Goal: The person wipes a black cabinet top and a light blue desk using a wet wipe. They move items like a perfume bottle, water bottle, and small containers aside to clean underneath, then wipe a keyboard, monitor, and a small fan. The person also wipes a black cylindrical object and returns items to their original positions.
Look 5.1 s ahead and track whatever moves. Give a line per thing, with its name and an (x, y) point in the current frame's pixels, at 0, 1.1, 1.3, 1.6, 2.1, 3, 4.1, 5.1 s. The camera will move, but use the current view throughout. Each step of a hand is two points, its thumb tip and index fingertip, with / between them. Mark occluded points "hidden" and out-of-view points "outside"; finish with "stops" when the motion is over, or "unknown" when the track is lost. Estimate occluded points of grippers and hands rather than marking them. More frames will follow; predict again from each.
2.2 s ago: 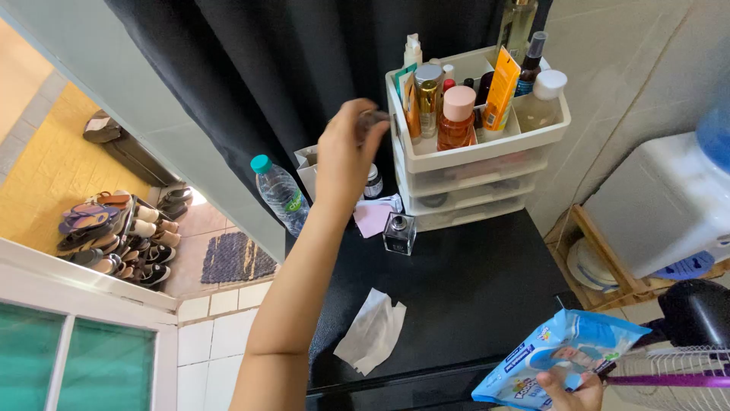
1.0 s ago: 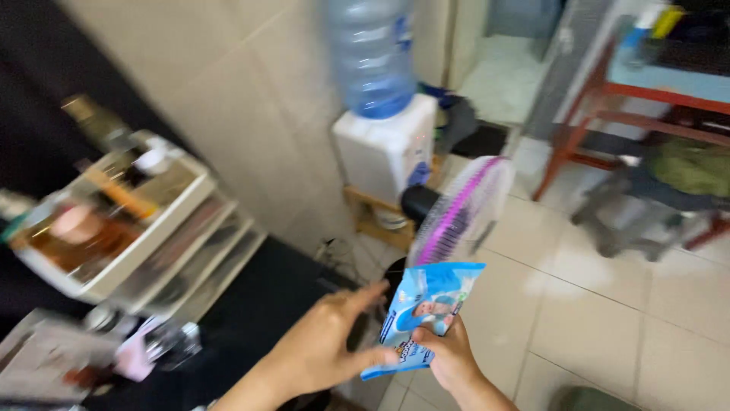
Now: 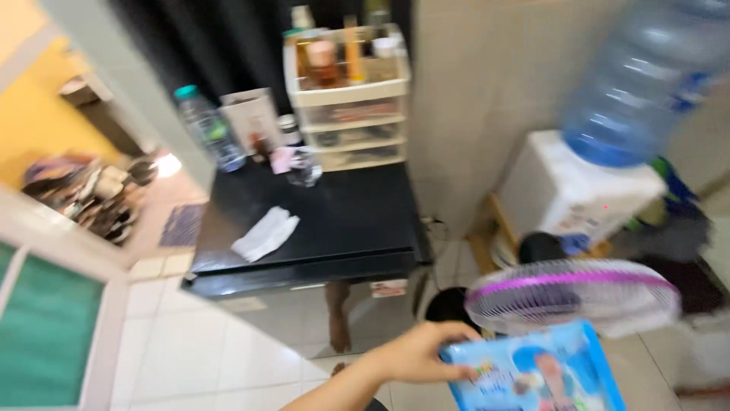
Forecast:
blue baby wipes pack: (534, 374) (194, 227) (205, 230) (251, 272) (262, 248) stops
white wet wipe: (266, 234) (338, 241) (355, 222) (356, 218) (357, 221) (350, 211) (389, 210) (396, 199)
left hand: (470, 377)/(481, 349) (142, 233)/(164, 228) (157, 235)/(176, 231) (208, 260)/(220, 256) (258, 226)/(251, 210) (320, 200)/(329, 204) (302, 212)/(304, 203) (288, 246)/(279, 224)

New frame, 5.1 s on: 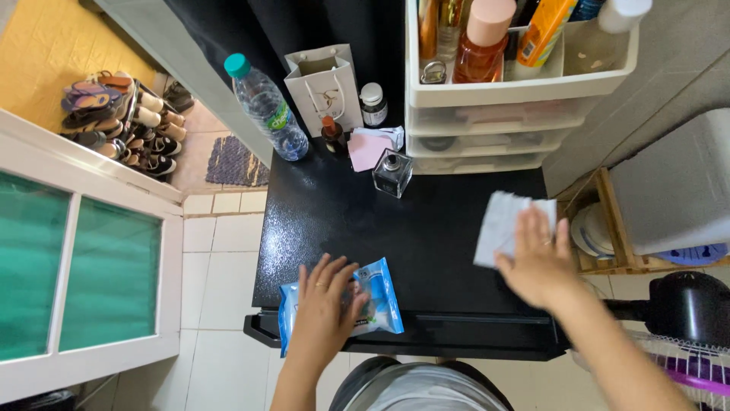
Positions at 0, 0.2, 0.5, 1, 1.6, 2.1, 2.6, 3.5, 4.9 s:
blue baby wipes pack: (341, 306) (341, 306) (341, 306) (323, 311) (314, 302) (357, 276) (511, 214) (489, 196) (489, 196)
white wet wipe: (513, 231) (524, 217) (513, 281) (394, 255) (525, 208) (438, 213) (445, 280) (444, 270) (400, 223)
square glass perfume bottle: (391, 172) (391, 172) (391, 172) (391, 172) (391, 172) (391, 172) (391, 172) (390, 168) (241, 288)
left hand: (370, 302)/(357, 266) (368, 346)/(330, 269) (349, 331)/(313, 272) (311, 321)/(283, 305) (295, 315)/(268, 309) (335, 284)/(308, 279) (507, 204)/(482, 183) (416, 181)/(370, 156) (222, 306)/(212, 270)
right hand: (493, 251)/(519, 211) (498, 235)/(535, 200) (492, 303)/(513, 259) (381, 293)/(382, 248) (495, 224)/(536, 192) (417, 240)/(433, 197) (430, 300)/(441, 258) (430, 301)/(438, 255) (379, 248)/(396, 211)

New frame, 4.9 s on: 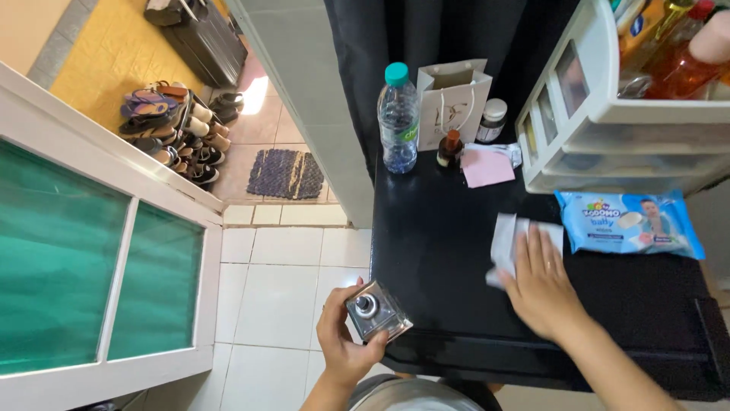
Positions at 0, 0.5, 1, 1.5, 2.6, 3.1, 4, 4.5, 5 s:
white wet wipe: (524, 250) (396, 285) (489, 255) (400, 286) (511, 252) (515, 251) (524, 245) stops
square glass perfume bottle: (375, 312) (356, 317) (341, 305) (357, 294) (422, 255) stops
pink paper and foil packets: (489, 166) (489, 166) (489, 166) (489, 166) (499, 165) (483, 174) (501, 281) (495, 294) (495, 294)
left hand: (385, 332)/(361, 290) (363, 334)/(343, 296) (347, 317)/(327, 286) (367, 306)/(345, 275) (491, 191)/(496, 172) (482, 157)/(498, 148) (487, 274)/(496, 246) (482, 222)/(491, 188) (507, 114)/(500, 109)
right hand: (498, 275)/(517, 236) (400, 321)/(383, 280) (466, 281)/(482, 242) (394, 322)/(385, 275) (483, 280)/(507, 230) (483, 276)/(515, 227) (501, 274)/(523, 229) (503, 266)/(518, 227) (502, 264)/(520, 225)

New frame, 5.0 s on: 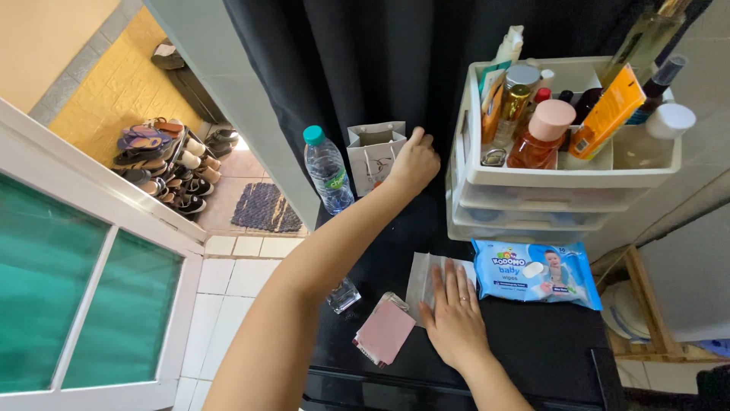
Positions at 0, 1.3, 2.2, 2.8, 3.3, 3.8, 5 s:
white wet wipe: (439, 287) (437, 287) (439, 287) (439, 286) (438, 288) (437, 288) (415, 196)
water bottle with teal cap: (327, 171) (327, 171) (327, 171) (327, 171) (327, 171) (327, 171) (267, 206)
small white paper gift bag: (374, 158) (385, 162) (331, 337) (328, 349) (316, 343) stops
small brown bottle with orange cap: (378, 198) (378, 198) (378, 198) (378, 198) (349, 182) (305, 159) (231, 220)
left hand: (432, 164)/(428, 160) (379, 139)/(385, 131) (294, 328)/(299, 318) (311, 349)/(320, 326) (386, 213)/(399, 178) (312, 166)/(322, 141) (276, 215)/(244, 185)
right hand: (420, 304)/(436, 267) (420, 306)/(434, 269) (420, 308)/(436, 270) (421, 310)/(435, 270) (420, 309)/(433, 271) (416, 308)/(431, 269) (388, 194)/(414, 176)

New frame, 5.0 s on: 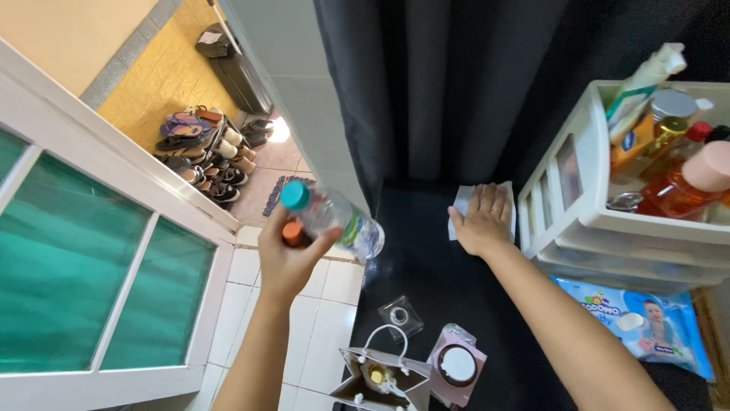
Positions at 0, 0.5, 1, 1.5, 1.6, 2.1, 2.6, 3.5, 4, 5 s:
white wet wipe: (480, 212) (391, 199) (399, 208) (470, 236) (482, 238) (494, 231) (498, 188) (467, 255) (437, 211) (455, 259)
water bottle with teal cap: (334, 220) (282, 277) (267, 288) (291, 286) (293, 288) (307, 286) (305, 285) (295, 291) (291, 299) (378, 206)
small brown bottle with orange cap: (295, 234) (247, 303) (233, 315) (257, 306) (259, 308) (276, 306) (273, 306) (264, 313) (258, 323) (349, 212)
left hand: (344, 232)/(313, 197) (286, 288)/(263, 261) (272, 298)/(249, 271) (294, 295)/(276, 268) (297, 296)/(279, 270) (314, 297)/(296, 277) (310, 296)/(291, 269) (301, 303)/(279, 274) (295, 311)/(272, 279) (389, 219)/(361, 178)
right hand: (451, 208)/(480, 189) (373, 212)/(367, 202) (408, 184)/(386, 194) (489, 210)/(460, 214) (495, 217)/(475, 215) (485, 248)/(498, 223) (485, 207)/(504, 182) (460, 283)/(453, 244) (430, 237)/(423, 211) (454, 289)/(438, 257)

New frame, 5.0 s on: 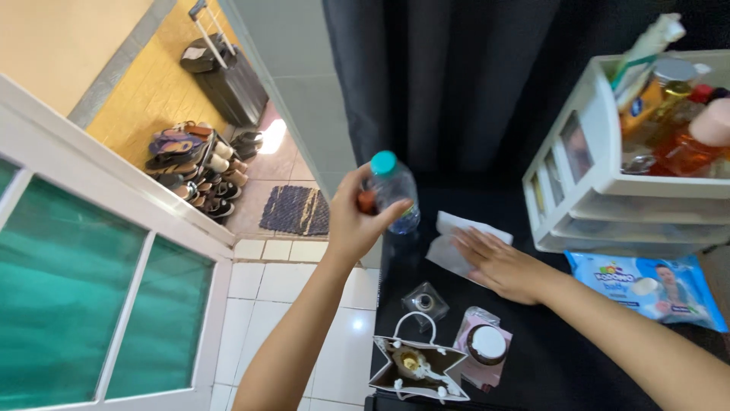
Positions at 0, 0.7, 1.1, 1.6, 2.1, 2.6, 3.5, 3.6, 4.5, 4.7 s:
white wet wipe: (468, 244) (493, 197) (496, 198) (543, 306) (558, 327) (561, 326) stops
square glass perfume bottle: (424, 304) (424, 304) (424, 304) (424, 304) (424, 304) (424, 304) (431, 310) (435, 297) (448, 209) (451, 195)
water bottle with teal cap: (395, 193) (402, 164) (412, 155) stops
small white paper gift bag: (416, 369) (416, 369) (416, 369) (426, 373) (475, 324) (503, 171) (507, 165) stops
small brown bottle with orange cap: (366, 201) (383, 163) (392, 155) (397, 378) (411, 294) (500, 149) (422, 302) (424, 283) hidden hidden
left hand: (407, 205)/(376, 167) (423, 167)/(390, 139) (430, 160)/(392, 128) outside/(406, 346) (419, 292)/(431, 294) (494, 146)/(495, 147) (410, 304)/(439, 293) (429, 299)/(431, 281) (436, 200)/(449, 190) (444, 191)/(447, 181)
right hand: (470, 273)/(451, 244) (476, 216)/(498, 193) (480, 215)/(499, 194) (520, 332)/(538, 293) (531, 351)/(549, 314) (533, 355)/(553, 315) stops

